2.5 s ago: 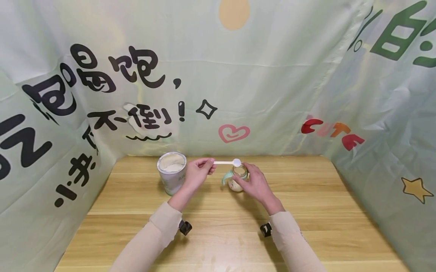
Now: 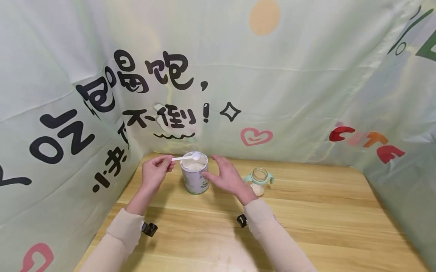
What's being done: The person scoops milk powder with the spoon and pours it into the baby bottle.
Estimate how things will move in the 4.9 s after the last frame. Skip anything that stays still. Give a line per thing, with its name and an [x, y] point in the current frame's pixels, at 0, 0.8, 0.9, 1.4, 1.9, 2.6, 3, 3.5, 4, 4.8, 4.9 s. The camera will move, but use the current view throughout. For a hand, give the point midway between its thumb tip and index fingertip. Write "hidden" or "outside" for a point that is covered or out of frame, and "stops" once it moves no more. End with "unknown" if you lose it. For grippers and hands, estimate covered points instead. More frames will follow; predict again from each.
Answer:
left hand: [175, 157] [174, 158] [175, 159] [182, 161] [187, 162] [190, 164] [191, 164] [191, 165] [191, 164] [184, 156] [182, 156]

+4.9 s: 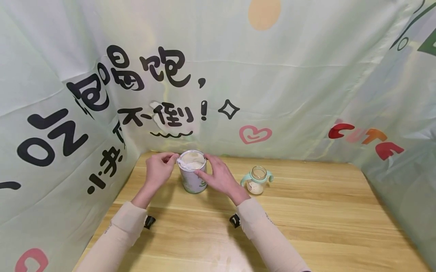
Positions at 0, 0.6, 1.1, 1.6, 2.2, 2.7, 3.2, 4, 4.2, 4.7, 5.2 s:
white plastic measuring spoon: [183, 164] [184, 160] [184, 158] [185, 155] [191, 153] [199, 151] [210, 152] [225, 154] [229, 154] [235, 154] [244, 158]
left hand: [180, 155] [173, 155] [173, 155] [173, 153] [178, 150] [187, 148] [198, 148] [214, 149] [218, 149] [225, 149] [233, 152]

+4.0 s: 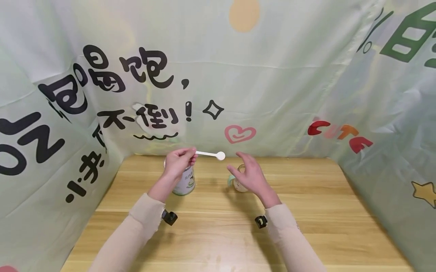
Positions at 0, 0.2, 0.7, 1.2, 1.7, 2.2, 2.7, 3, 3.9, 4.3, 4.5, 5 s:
white plastic measuring spoon: [211, 154] [215, 154] [221, 154] [230, 157] [233, 159] [235, 162] stops
left hand: [200, 149] [203, 149] [211, 149] [219, 152] [223, 154] [226, 156] [226, 157] [227, 158] [226, 163] stops
right hand: [236, 160] [238, 161] [242, 164] [248, 168] [250, 171] stops

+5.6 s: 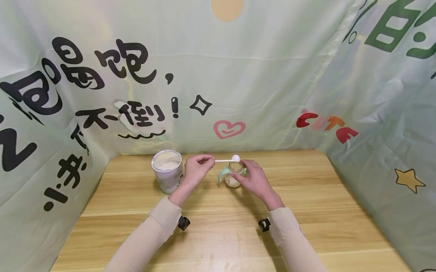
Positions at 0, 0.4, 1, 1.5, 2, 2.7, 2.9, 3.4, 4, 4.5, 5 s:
white plastic measuring spoon: [227, 160] [227, 160] [227, 160] [226, 160] [225, 160] [221, 156] [216, 154] [203, 150] [184, 150] [168, 151] [159, 155]
left hand: [217, 160] [218, 161] [217, 161] [216, 160] [215, 158] [210, 154] [206, 152] [192, 149] [171, 148] [155, 151] [146, 155]
right hand: [239, 168] [240, 168] [240, 168] [239, 168] [239, 168] [238, 166] [235, 164] [228, 160] [213, 158] [197, 159] [183, 162]

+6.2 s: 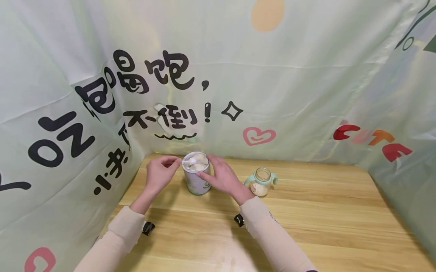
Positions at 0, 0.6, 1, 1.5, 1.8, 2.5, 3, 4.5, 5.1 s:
left hand: [183, 160] [189, 162] [192, 163] [194, 165] [194, 165] [194, 165] [194, 165] [177, 155] [178, 154]

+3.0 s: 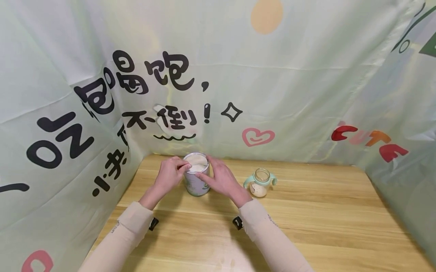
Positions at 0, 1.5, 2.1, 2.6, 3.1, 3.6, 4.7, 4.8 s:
white plastic measuring spoon: [192, 166] [188, 162] [189, 157] [196, 154] [203, 153] [213, 153] [233, 158] [234, 158]
left hand: [194, 166] [176, 156] [177, 154] [184, 152] [192, 151] [201, 151] [221, 154] [223, 155]
right hand: [205, 165] [205, 165] [206, 164] [215, 161] [226, 159] [239, 160] [258, 165] [259, 166]

